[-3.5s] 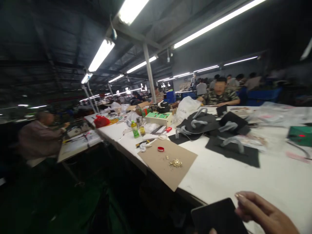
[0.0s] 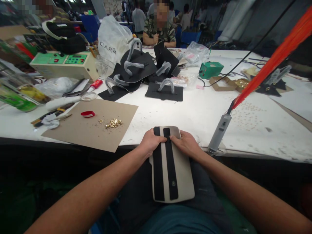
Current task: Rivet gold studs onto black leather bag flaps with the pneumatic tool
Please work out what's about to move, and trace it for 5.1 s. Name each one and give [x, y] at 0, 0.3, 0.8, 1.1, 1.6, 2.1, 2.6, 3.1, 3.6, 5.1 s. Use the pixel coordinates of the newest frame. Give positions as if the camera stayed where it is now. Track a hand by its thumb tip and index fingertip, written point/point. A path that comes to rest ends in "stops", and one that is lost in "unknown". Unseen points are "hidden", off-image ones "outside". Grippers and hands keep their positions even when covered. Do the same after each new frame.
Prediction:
black leather bag flap with wrapped handle: [172, 166] [168, 164] [171, 165] [170, 159] [170, 157] [169, 169] stops
grey pneumatic tool on orange cord: [219, 135] [219, 135] [219, 135] [219, 135] [219, 135] [219, 135] [219, 135] [219, 135] [219, 135] [184, 117]
right hand: [171, 134]/[173, 137] [170, 135]/[172, 136] [170, 133]/[173, 129] [230, 130]/[225, 129] [240, 126]/[238, 127] [246, 126]/[244, 128] [173, 135]/[174, 138] [167, 137]/[169, 139] [190, 136]/[192, 137] [167, 119]/[171, 124]

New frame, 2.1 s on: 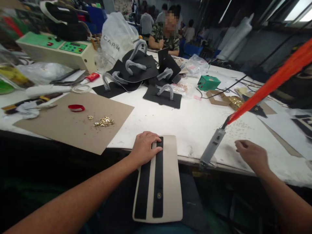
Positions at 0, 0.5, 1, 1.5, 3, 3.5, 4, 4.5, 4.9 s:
grey pneumatic tool on orange cord: [213, 148] [213, 148] [213, 148] [213, 148] [183, 128] [174, 122] [177, 129] [175, 126] [209, 123]
right hand: [238, 143]/[236, 145] [168, 143]/[168, 147] [161, 144]/[162, 147] [186, 147]/[187, 148] [165, 127]/[168, 133] [155, 128]/[162, 131] [158, 134]/[164, 137] [157, 130]/[163, 135] [189, 124]/[191, 123]

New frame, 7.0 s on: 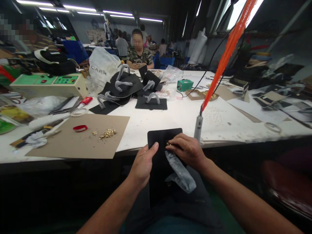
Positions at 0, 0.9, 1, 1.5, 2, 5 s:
black leather bag flap with wrapped handle: [166, 166] [167, 154] [166, 154] [155, 147] [160, 148] [253, 106]
gold ring stud: [168, 143] [168, 129] [166, 128] [155, 125] hidden hidden
left hand: [160, 141]/[163, 138] [169, 146]/[171, 143] [167, 145]/[168, 142] [160, 138]/[158, 136] [163, 144]/[164, 145] [169, 141]/[168, 145]
right hand: [168, 147]/[169, 144] [180, 136]/[183, 127] [182, 137]/[184, 128] [169, 157]/[170, 156] [169, 150]/[168, 148] [210, 134]/[209, 141]

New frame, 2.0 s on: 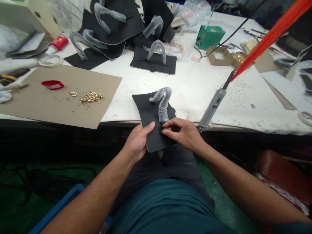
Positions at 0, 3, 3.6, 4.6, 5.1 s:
black leather bag flap with wrapped handle: [156, 120] [296, 86] [296, 86] [296, 86] hidden
black leather bag flap with wrapped handle: [154, 61] [154, 61] [147, 60] [92, 137] [118, 154]
left hand: [157, 122]/[159, 123] [165, 122]/[164, 124] [143, 105]/[147, 112] unknown
right hand: [164, 131]/[164, 128] [231, 120]/[223, 128] [146, 48]/[148, 36] [81, 119]/[86, 113] [93, 99]/[91, 98]

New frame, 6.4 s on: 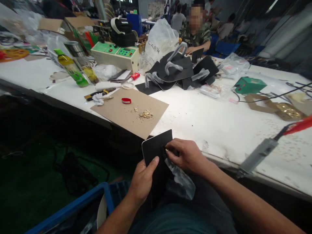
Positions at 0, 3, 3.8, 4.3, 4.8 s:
black leather bag flap with wrapped handle: [161, 169] [242, 175] [201, 163] [200, 165] [203, 160]
right hand: [170, 151]/[166, 150] [225, 168]/[224, 169] [201, 136]/[202, 136] [199, 137]/[202, 136] [298, 161]/[291, 159]

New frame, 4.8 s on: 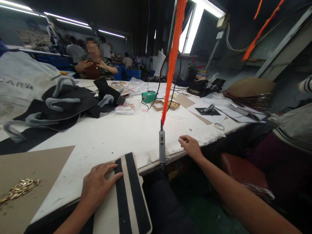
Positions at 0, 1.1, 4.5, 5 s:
black leather bag flap with wrapped handle: [124, 198] [120, 208] hidden [123, 217]
grey pneumatic tool on orange cord: [162, 148] [162, 148] hidden [125, 142]

